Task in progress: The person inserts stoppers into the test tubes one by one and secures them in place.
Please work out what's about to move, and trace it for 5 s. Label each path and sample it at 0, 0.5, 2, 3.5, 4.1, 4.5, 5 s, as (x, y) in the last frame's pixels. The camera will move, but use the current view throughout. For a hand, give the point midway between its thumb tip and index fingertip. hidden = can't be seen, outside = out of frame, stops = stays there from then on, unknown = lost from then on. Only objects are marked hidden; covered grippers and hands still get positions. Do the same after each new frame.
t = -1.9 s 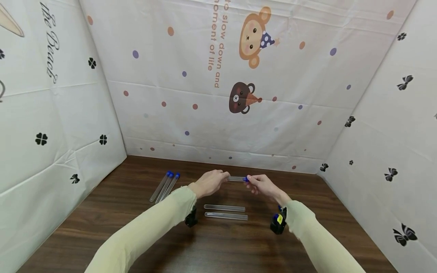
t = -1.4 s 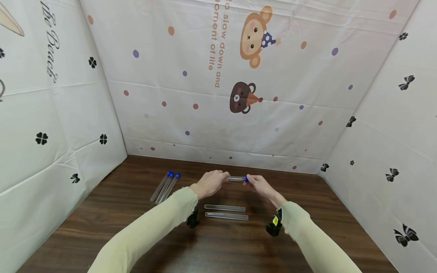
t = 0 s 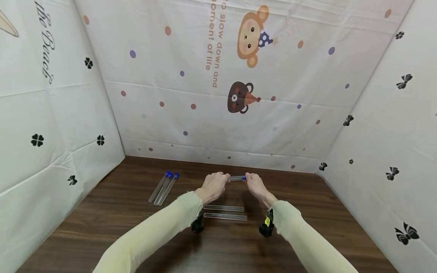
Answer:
clear test tube: (228, 179) (227, 179) (220, 179) (192, 177) (181, 187) (177, 190) (174, 192)
blue stopper: (244, 178) (243, 178) (235, 176) (200, 165) (188, 172) (184, 174) (181, 176)
left hand: (227, 183) (226, 183) (220, 184) (192, 183) (182, 190) (179, 191) (176, 193)
right hand: (247, 179) (246, 181) (258, 180) (263, 183) stops

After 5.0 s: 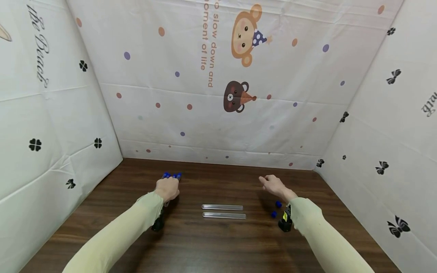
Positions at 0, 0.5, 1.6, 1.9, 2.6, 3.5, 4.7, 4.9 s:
clear test tube: (223, 207) (223, 207) (223, 207) (223, 207) (223, 208) (221, 185) stops
blue stopper: (279, 204) (279, 204) (279, 204) (278, 203) (277, 202) (269, 185) (249, 181) (247, 181)
left hand: (174, 193) (173, 193) (214, 194) (220, 206) (225, 213) (225, 191) (224, 183) (224, 183)
right hand: (263, 182) (264, 182) (280, 203) (281, 207) (281, 206) (272, 189) (254, 183) (252, 184)

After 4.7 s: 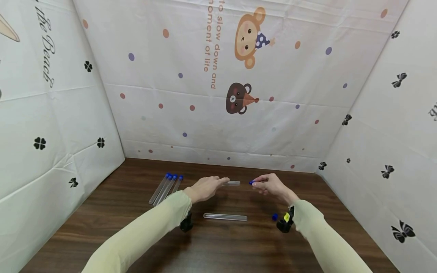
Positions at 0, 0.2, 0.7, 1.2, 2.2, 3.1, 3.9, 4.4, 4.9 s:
blue stopper: (251, 183) (249, 183) (245, 183) stops
right hand: (255, 185) (254, 186) (249, 186) (247, 186) stops

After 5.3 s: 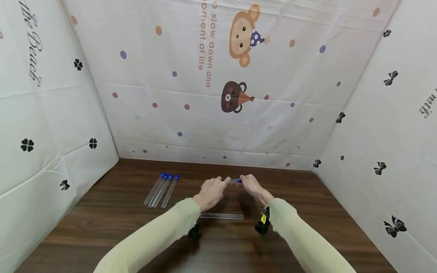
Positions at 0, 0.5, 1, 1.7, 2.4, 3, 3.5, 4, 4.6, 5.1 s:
clear test tube: (223, 183) (225, 180) (213, 177) (190, 177) (179, 188) (176, 193) stops
blue stopper: (240, 180) (241, 175) (225, 168) (199, 164) (188, 173) (183, 178) stops
left hand: (227, 186) (227, 185) (214, 179) (194, 177) (183, 181) (179, 191) (177, 195) (181, 187) (220, 205) (229, 223)
right hand: (242, 182) (245, 178) (250, 182) (263, 186) (265, 189) (263, 190) (263, 190) (264, 192) (274, 214) (277, 217)

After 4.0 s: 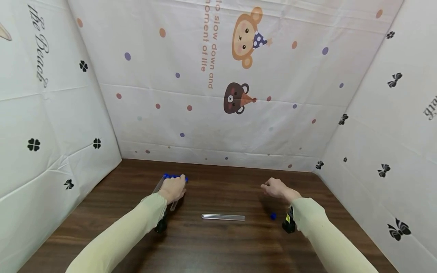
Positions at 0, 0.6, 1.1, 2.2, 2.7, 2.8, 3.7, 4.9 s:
clear test tube: (223, 217) (223, 217) (225, 219) (219, 204) (218, 201) (218, 200) (222, 192) (224, 188)
blue stopper: (273, 216) (273, 216) hidden hidden (269, 211) (269, 208) (262, 183) (257, 179)
left hand: (183, 187) (222, 205) (231, 224) (223, 208) (222, 204) (222, 204) (225, 196) (229, 192)
right hand: (266, 193) (276, 215) (279, 219) (273, 218) (269, 212) (268, 208) (263, 183) (260, 182)

